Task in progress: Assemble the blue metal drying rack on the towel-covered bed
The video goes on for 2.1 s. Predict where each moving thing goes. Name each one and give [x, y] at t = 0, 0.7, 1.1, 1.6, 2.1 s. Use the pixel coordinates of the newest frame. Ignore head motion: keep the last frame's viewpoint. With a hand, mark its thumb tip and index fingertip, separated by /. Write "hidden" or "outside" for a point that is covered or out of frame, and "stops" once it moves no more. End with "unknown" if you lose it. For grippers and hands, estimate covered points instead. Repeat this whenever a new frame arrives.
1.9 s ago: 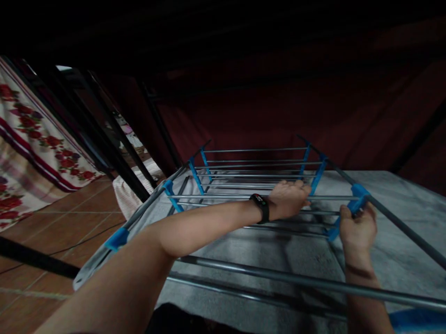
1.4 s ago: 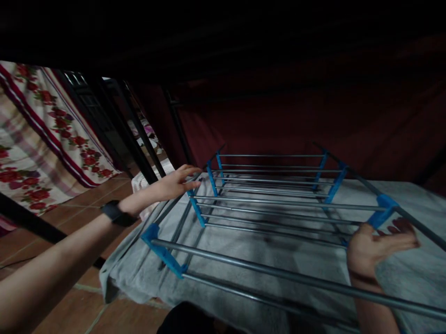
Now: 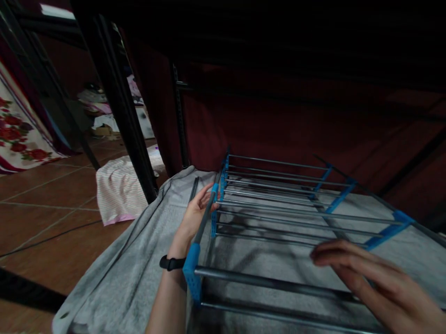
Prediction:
right hand: [322, 261]/[305, 252] [234, 204]/[231, 202] [232, 203]/[233, 203] stops

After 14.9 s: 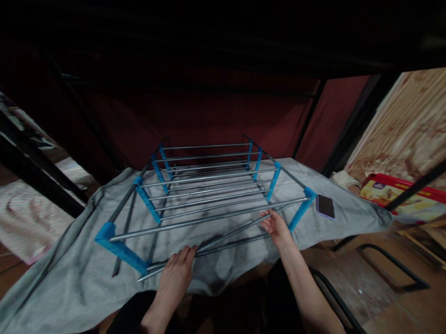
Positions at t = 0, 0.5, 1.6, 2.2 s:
loose gray metal rod: [217, 241] [234, 228] stops
left hand: [183, 264]/[196, 248] [188, 251]/[199, 240] [184, 248]/[195, 237] [182, 249]/[195, 236]

